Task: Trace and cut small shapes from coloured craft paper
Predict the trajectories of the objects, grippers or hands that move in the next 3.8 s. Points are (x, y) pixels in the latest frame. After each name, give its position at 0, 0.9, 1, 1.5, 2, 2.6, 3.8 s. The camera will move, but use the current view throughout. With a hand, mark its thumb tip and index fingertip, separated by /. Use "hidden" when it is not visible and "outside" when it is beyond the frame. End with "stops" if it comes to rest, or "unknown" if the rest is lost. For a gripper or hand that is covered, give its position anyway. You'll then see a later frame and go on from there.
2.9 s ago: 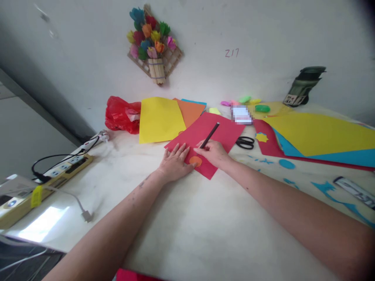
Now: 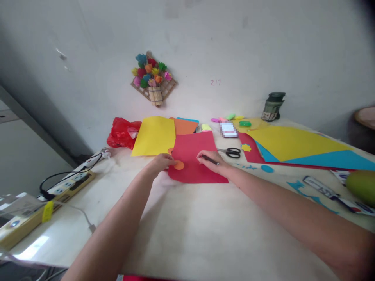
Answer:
red craft paper sheet: (196, 156) (198, 149) stops
black pencil: (210, 160) (207, 167) (206, 165) (219, 153) (219, 155) (219, 156) (217, 164)
small orange paper circle: (179, 165) (188, 162) (187, 160) (198, 160) (199, 168) stops
left hand: (179, 163)/(173, 164) (185, 160)/(185, 162) (183, 159)/(183, 161) (195, 157)/(192, 159) (196, 165)/(194, 167) (194, 167)/(193, 169) (193, 167)/(196, 164)
right hand: (200, 159)/(198, 160) (200, 162)/(198, 157) (199, 161)/(198, 156) (208, 150)/(205, 149) (207, 153)/(205, 153) (206, 153)/(205, 155) (205, 169)/(200, 160)

